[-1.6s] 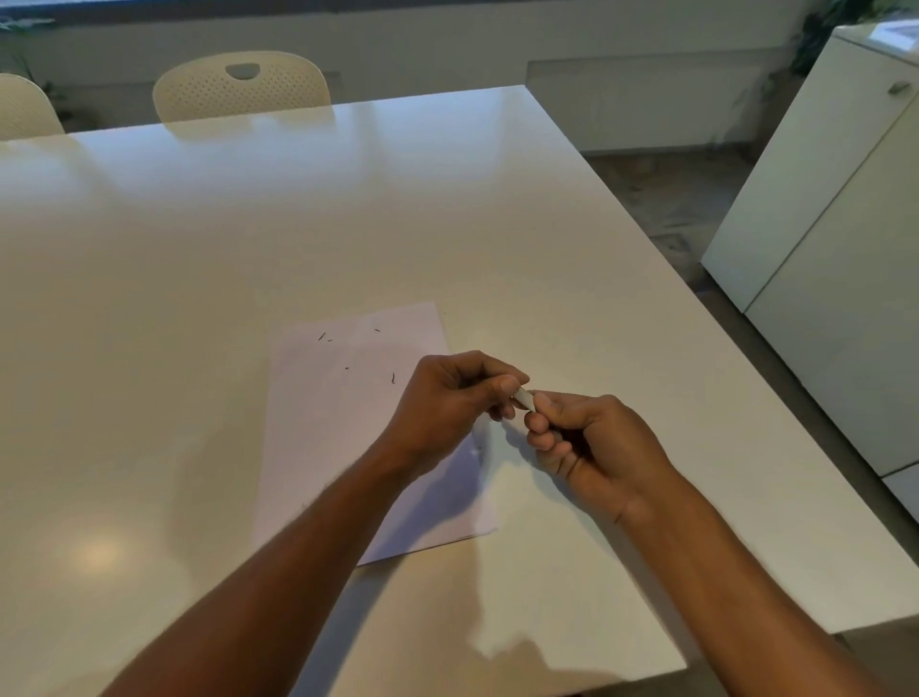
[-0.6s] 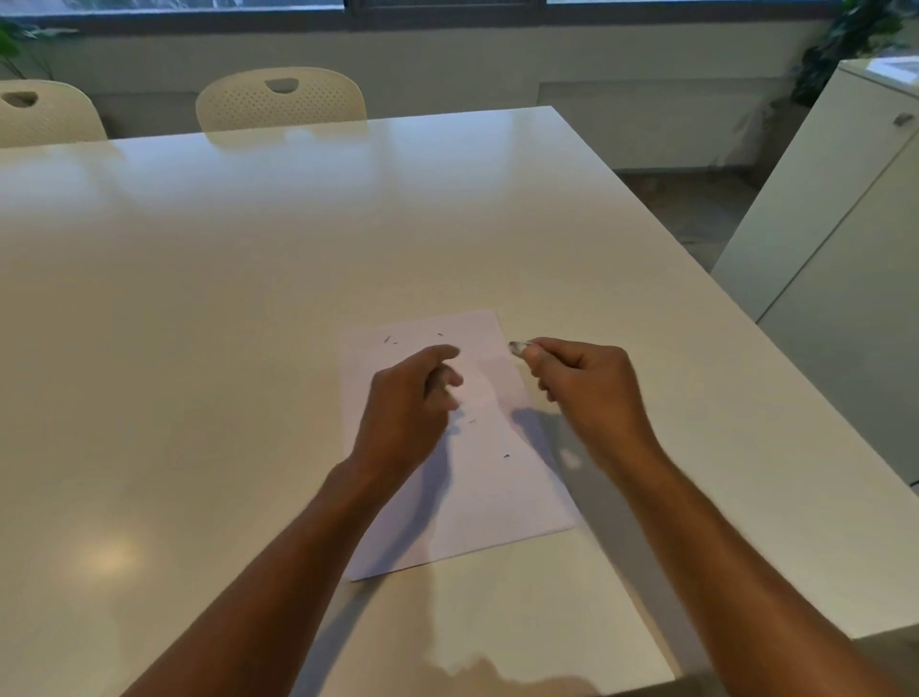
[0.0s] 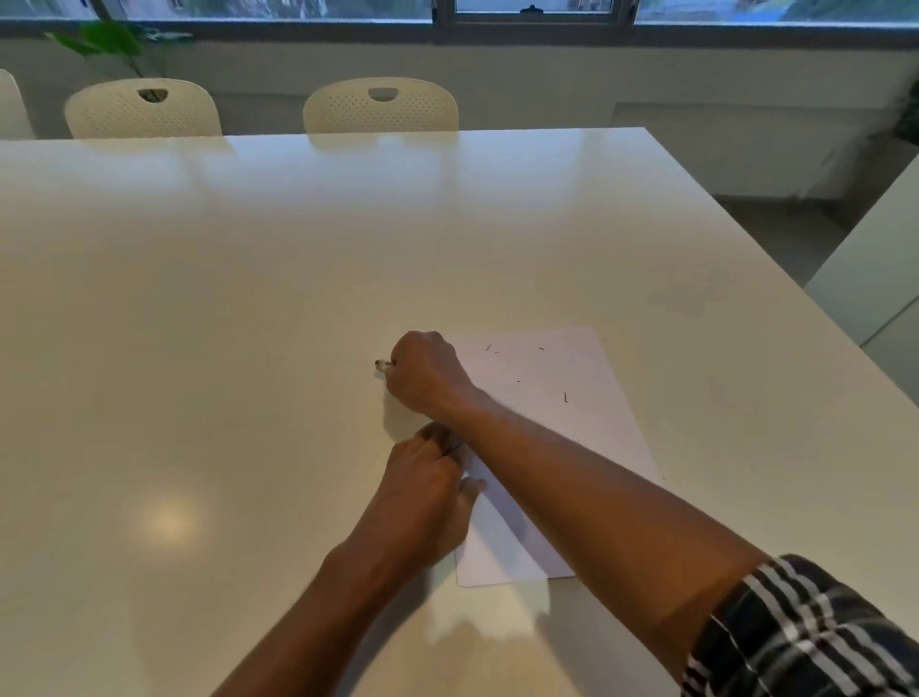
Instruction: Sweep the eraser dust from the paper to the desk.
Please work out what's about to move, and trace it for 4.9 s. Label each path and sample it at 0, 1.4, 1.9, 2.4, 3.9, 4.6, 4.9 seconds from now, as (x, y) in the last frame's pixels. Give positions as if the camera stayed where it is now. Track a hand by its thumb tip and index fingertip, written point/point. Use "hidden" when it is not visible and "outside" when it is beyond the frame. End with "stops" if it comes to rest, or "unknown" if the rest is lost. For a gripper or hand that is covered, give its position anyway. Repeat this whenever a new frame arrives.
stack of white paper: (543, 421) (543, 421) (543, 421) (543, 421) (543, 421) (532, 453) (522, 450)
dark eraser dust: (528, 368) (623, 364) (673, 361) stops
left hand: (490, 474)/(471, 453) (476, 481)/(469, 457) (477, 478)/(471, 454) (479, 477)/(472, 452) (477, 479)/(471, 446) (473, 475)/(469, 455) (470, 475)/(468, 454)
right hand: (394, 366)/(404, 382) (492, 391)/(500, 366) (504, 431)/(508, 413) (548, 465)/(555, 442) (622, 404)/(633, 427) (578, 370)/(595, 412) (550, 359)/(571, 403)

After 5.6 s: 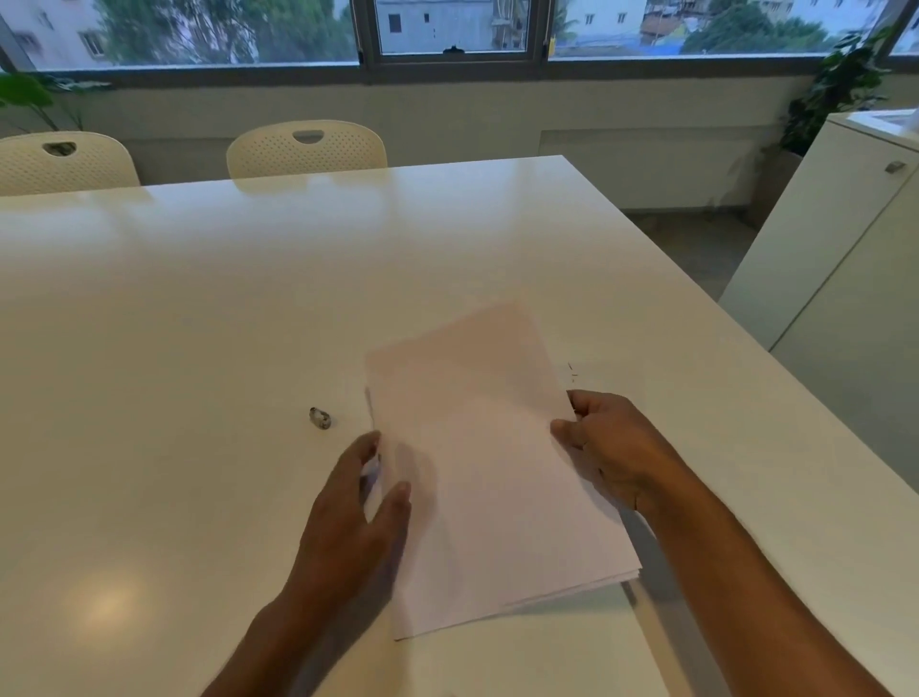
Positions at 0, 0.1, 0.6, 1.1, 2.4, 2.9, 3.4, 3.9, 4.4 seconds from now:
stack of white paper: (485, 467) (479, 436) (437, 303) (431, 316) (315, 392) (396, 476) (425, 479) (437, 467) (432, 468)
left hand: (407, 481)/(379, 429) (411, 437)/(355, 400) (373, 364)/(364, 336) (389, 387)/(390, 392) (289, 434)/(290, 433) (349, 482)/(346, 488) (382, 498)/(380, 496) (394, 486)/(396, 483) (368, 479)/(353, 465)
right hand: (556, 436)/(537, 424) (553, 413)/(537, 394) (524, 332)/(522, 307) (508, 348)/(501, 330) (549, 390)/(546, 365) (569, 442)/(596, 381) (574, 443)/(609, 377) (600, 428)/(641, 371) (584, 448)/(581, 412)

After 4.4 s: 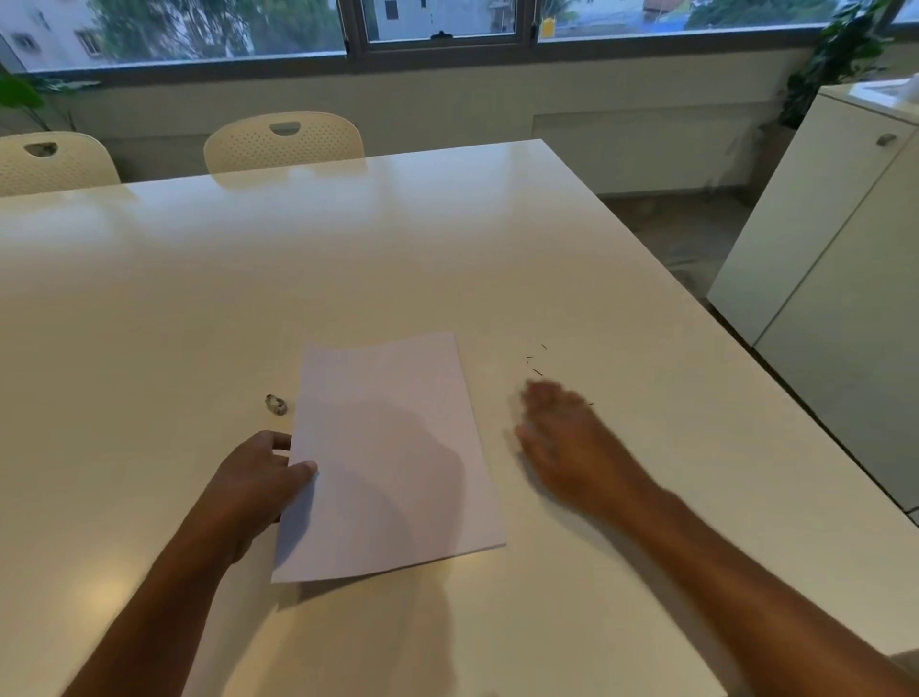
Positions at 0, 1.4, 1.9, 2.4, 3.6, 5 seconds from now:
left hand: (315, 461)/(303, 448) (319, 460)/(302, 465) (317, 466)/(304, 470) (317, 467)/(305, 468) (323, 462)/(315, 438) (432, 602)/(459, 567)
right hand: (522, 426)/(528, 392) (520, 388)/(522, 369) (528, 466)/(540, 395) (549, 467)/(575, 381) (559, 365)/(561, 344) (548, 451)/(574, 397)

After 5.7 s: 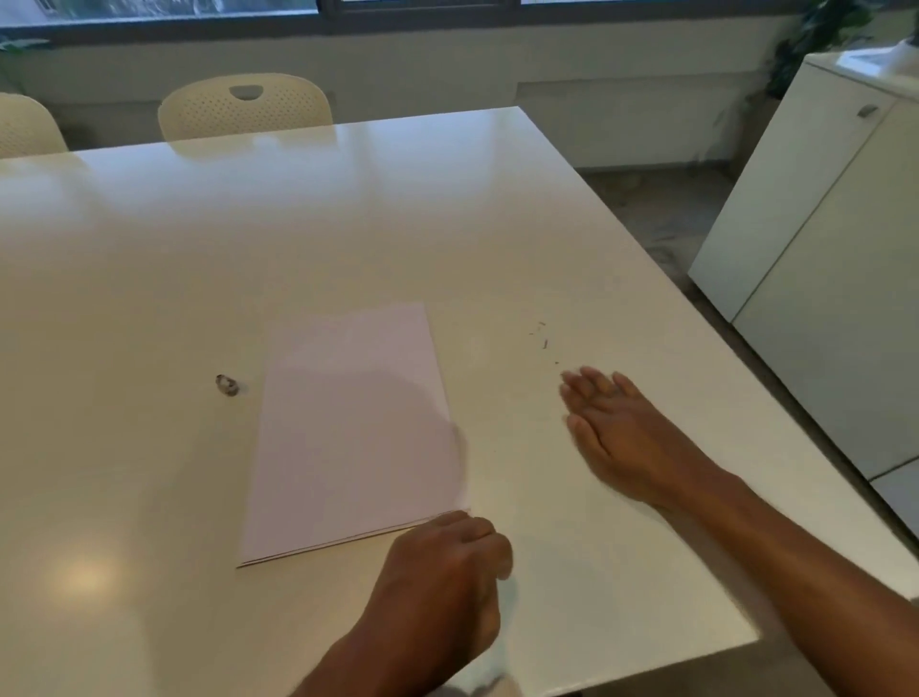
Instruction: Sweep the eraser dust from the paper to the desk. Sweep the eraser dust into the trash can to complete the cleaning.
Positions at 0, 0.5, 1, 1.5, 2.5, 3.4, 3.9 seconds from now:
left hand: (474, 580)/(503, 587) (604, 541)/(612, 551) (592, 551)/(604, 544) (586, 548)/(607, 547) (594, 563)/(620, 576) (760, 441)/(795, 432) (894, 414)/(913, 393)
right hand: (576, 412)/(566, 385) (555, 437)/(519, 411) (466, 342)/(455, 315) (534, 349)/(523, 333) (557, 398)/(531, 378) (783, 368)/(764, 358) (898, 380)/(903, 400)

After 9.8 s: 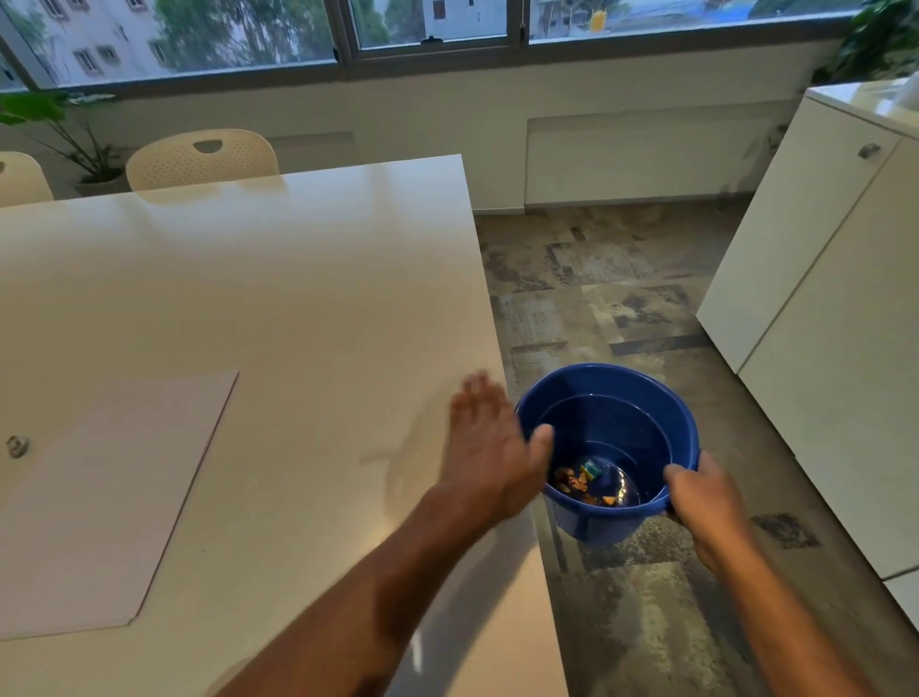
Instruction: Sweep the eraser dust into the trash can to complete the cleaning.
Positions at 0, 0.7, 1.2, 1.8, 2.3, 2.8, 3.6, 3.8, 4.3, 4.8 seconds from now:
left hand: (547, 424)/(494, 375) (524, 436)/(466, 390) (612, 449)/(568, 390) (407, 460)/(339, 440) (334, 504)/(265, 487) (457, 448)/(386, 417) (506, 448)/(442, 404) (598, 466)/(568, 410) (433, 381)/(384, 355) (493, 385)/(471, 351)

